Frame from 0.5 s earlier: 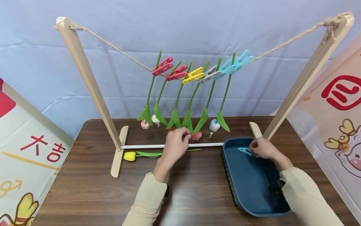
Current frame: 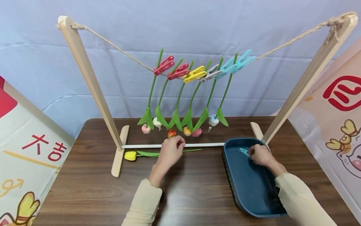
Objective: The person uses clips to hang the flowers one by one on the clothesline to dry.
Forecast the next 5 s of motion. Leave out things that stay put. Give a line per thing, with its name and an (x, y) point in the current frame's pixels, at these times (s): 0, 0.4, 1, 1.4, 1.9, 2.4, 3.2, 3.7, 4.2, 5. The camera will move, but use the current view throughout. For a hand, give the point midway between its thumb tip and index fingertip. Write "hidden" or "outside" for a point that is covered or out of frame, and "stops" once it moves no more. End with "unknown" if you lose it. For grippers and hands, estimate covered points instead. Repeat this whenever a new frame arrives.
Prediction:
yellow tulip with green stem: (155, 154) (155, 154) (155, 154) (155, 154) (155, 154) (157, 154) (158, 161) (174, 151) (203, 133) (221, 115)
light blue clothespin: (245, 153) (242, 146) (214, 151) (212, 151) (212, 152) (226, 150) (241, 145) (246, 148) (245, 148) (248, 128)
left hand: (188, 144) (196, 147) (213, 152) (210, 153) (210, 153) (181, 154) (176, 158) (186, 147) (210, 130) (230, 110)
right hand: (254, 157) (251, 149) (224, 155) (221, 149) (223, 151) (236, 149) (252, 144) (257, 146) (255, 147) (259, 128)

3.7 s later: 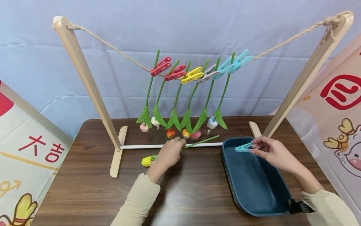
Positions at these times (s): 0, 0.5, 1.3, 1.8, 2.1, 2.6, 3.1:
yellow tulip with green stem: (172, 153) (201, 134) (219, 116) (225, 113) (225, 112) (226, 111) (228, 109)
light blue clothespin: (244, 148) (243, 149) (246, 129) (257, 88) (262, 70) (270, 48) (263, 53)
left hand: (185, 148) (208, 130) (228, 111) (234, 106) (235, 104) (236, 104) (236, 101)
right hand: (255, 146) (253, 147) (257, 128) (271, 88) (280, 67) (289, 43) (280, 44)

